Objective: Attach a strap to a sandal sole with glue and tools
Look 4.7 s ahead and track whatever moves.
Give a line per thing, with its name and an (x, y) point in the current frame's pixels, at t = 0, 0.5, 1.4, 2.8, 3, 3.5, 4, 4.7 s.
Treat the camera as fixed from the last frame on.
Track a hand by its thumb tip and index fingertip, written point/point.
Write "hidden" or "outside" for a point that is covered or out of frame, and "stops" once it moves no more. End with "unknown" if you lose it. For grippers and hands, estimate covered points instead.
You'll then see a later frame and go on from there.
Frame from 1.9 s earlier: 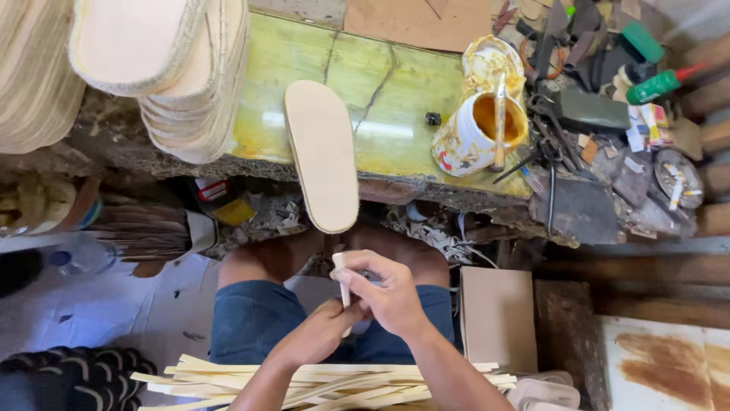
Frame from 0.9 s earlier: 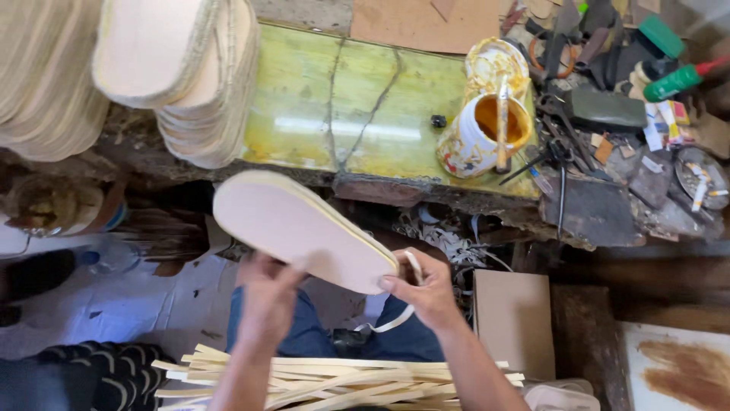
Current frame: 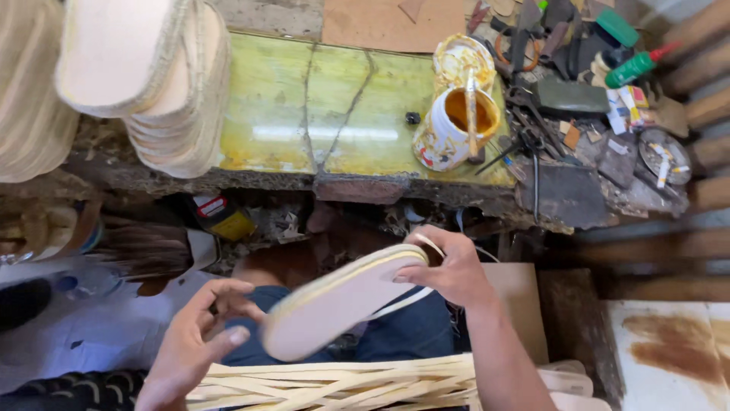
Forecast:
beige sandal sole: (342, 300) (335, 309) (331, 309) (315, 312) (303, 304) (307, 279) (312, 272) (317, 273)
thin cream strap: (411, 299) (436, 292) (369, 332) (399, 260) (392, 292) (382, 301) (385, 312) (362, 305)
left hand: (248, 328)/(247, 292) (305, 312)/(310, 299) (293, 321)/(319, 296) (317, 315)/(322, 268) (296, 305)/(305, 262) (314, 290)/(291, 248) (319, 284)/(292, 242) (321, 292)/(304, 240)
right hand: (396, 278)/(408, 259) (481, 232)/(446, 234) (371, 294)/(344, 299) (363, 283)/(372, 231) (399, 257)/(384, 266) (382, 268)/(386, 266) (387, 279)/(382, 263) (360, 281)/(357, 265)

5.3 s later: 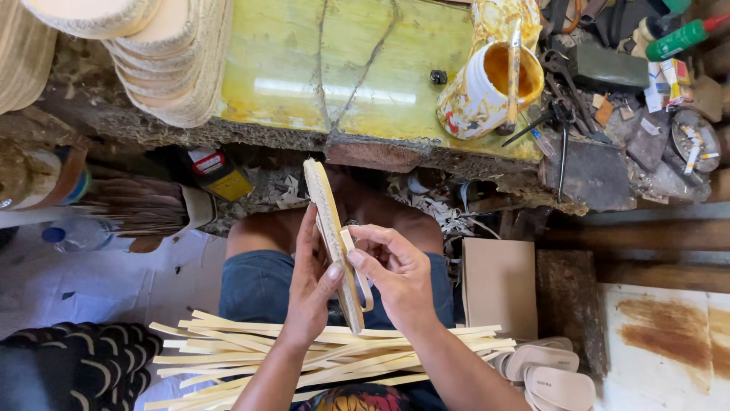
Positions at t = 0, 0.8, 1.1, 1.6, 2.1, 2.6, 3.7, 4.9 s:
thin cream strap: (363, 285) (364, 291) (365, 289) (365, 285) (362, 280) (363, 280) (362, 271) (350, 264)
left hand: (337, 266)/(313, 208) (336, 267)/(307, 209) (336, 266)/(311, 210) (341, 261)/(310, 202) (336, 259)/(310, 203) (337, 257)/(311, 203) (348, 252)/(313, 196) (340, 252)/(309, 198)
right hand: (352, 257)/(351, 232) (351, 260)/(347, 236) (353, 261)/(348, 237) (356, 257)/(348, 233) (357, 257)/(346, 232) (355, 258)/(345, 230) (356, 239)/(353, 225) (356, 262)/(345, 239)

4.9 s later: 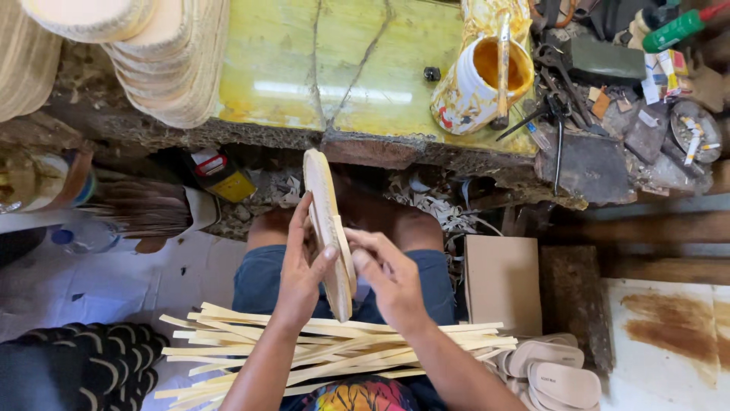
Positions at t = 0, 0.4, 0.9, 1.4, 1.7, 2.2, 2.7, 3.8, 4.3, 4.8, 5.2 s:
beige sandal sole: (328, 234) (334, 235) (331, 229) (331, 234) (331, 233) (329, 234) (333, 231) (308, 225) (309, 219) (291, 216) (288, 216)
thin cream strap: (347, 257) (363, 279) (368, 284) (360, 286) (347, 247) (350, 266) (353, 261) (330, 251) (334, 256) (335, 281) (331, 283)
left hand: (336, 245)/(306, 194) (336, 241)/(314, 192) (327, 236)/(304, 190) (336, 239)/(312, 193) (334, 240)/(314, 194) (332, 241)/(302, 195) (340, 244)/(305, 191) (313, 235)/(277, 193) (313, 230)/(279, 189) (292, 220)/(261, 185) (288, 219)/(259, 185)
right hand: (352, 255)/(341, 233) (358, 262)/(353, 239) (364, 256)/(360, 233) (364, 260)/(356, 236) (358, 261)/(350, 238) (353, 253)/(347, 239) (343, 230)/(351, 240) (336, 266)/(331, 247) (330, 238)/(333, 235) (335, 271)/(329, 250) (327, 276)/(321, 255)

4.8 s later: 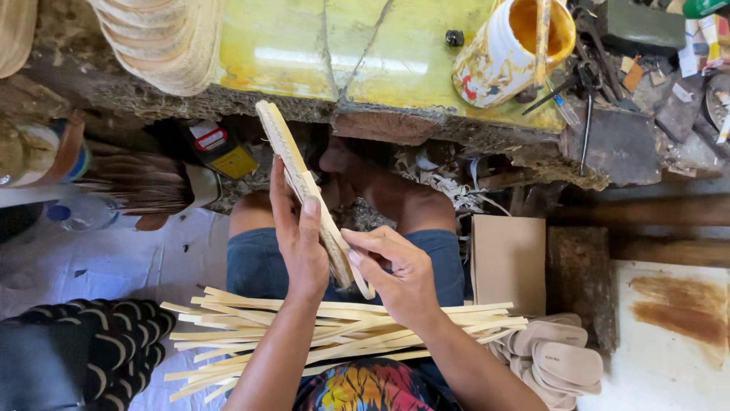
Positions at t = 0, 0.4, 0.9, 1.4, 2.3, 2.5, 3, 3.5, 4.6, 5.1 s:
beige sandal sole: (305, 194) (301, 193) (300, 191) (289, 190) (280, 196) (281, 199) (293, 200) (303, 213) (336, 233) (343, 216)
thin cream strap: (351, 263) (347, 265) (344, 269) (338, 272) (320, 255) (320, 259) (332, 262) (334, 267) (341, 277) (376, 255)
left hand: (306, 199)/(271, 160) (301, 197)/(269, 160) (297, 190)/(264, 154) (285, 191)/(262, 158) (268, 192)/(260, 168) (267, 193)/(264, 168) (281, 196)/(264, 169) (294, 210)/(273, 179) (321, 228)/(327, 192) (306, 228)/(312, 194)
right hand: (351, 253)/(345, 231) (343, 257)/(336, 235) (354, 270)/(347, 241) (344, 281)/(330, 251) (344, 289)/(333, 265) (344, 289)/(330, 268) (340, 263)/(342, 266) (338, 258)/(346, 272) (337, 270)/(361, 291) (371, 273)/(382, 261)

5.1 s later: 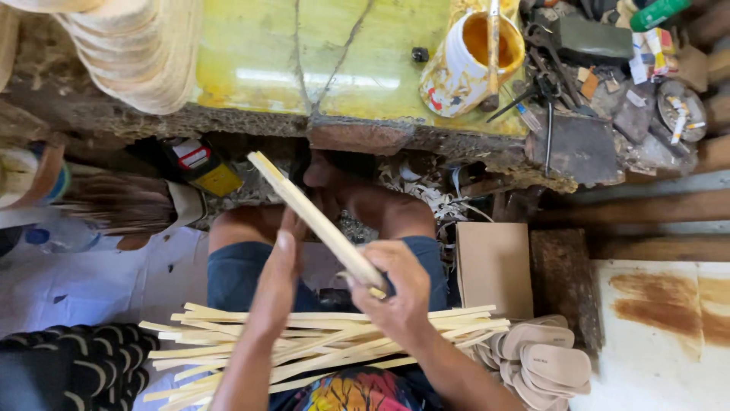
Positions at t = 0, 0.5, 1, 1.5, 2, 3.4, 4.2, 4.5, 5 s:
beige sandal sole: (319, 223) (318, 245) (305, 250) (309, 257) (312, 257) (308, 254) (308, 244) (304, 244) (310, 242)
thin cream strap: (351, 258) (344, 271) (337, 282) (320, 264) (322, 262) (338, 270) (318, 248) stops
left hand: (283, 235)/(291, 203) (309, 214)/(335, 225) (297, 222)/(321, 241) (282, 211)/(316, 235) (281, 205)/(319, 229) (289, 221)/(322, 241) (271, 216)/(312, 228) (274, 217)/(312, 226) (273, 208)/(312, 205)
right hand: (348, 277)/(358, 263) (359, 279)/(344, 258) (348, 292)/(332, 267) (340, 292)/(324, 261) (339, 288)/(324, 258) (332, 254)/(348, 272) (320, 264)/(317, 244) (323, 258)/(315, 240) (313, 253)/(311, 229)

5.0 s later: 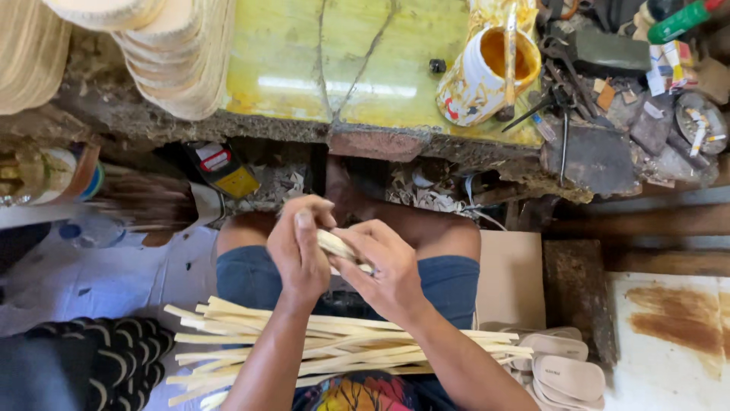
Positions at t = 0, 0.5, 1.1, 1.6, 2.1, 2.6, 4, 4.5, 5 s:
thin cream strap: (340, 247) (333, 245) (332, 246) (337, 252) (330, 234) (346, 225) stops
left hand: (298, 211)/(333, 208) (274, 187)/(318, 201) (272, 187)/(314, 203) (272, 188)/(315, 200) (288, 191)/(330, 202) (310, 183)/(332, 202) (309, 187)/(332, 208) (312, 187)/(331, 214) (309, 186)/(331, 202)
right hand: (333, 255)/(331, 232) (355, 267)/(343, 246) (348, 269)/(339, 247) (354, 252)/(339, 242) (337, 236)/(342, 250) (329, 241)/(349, 200) (356, 229)/(348, 201) (357, 216)/(350, 215) (347, 233)/(343, 214)

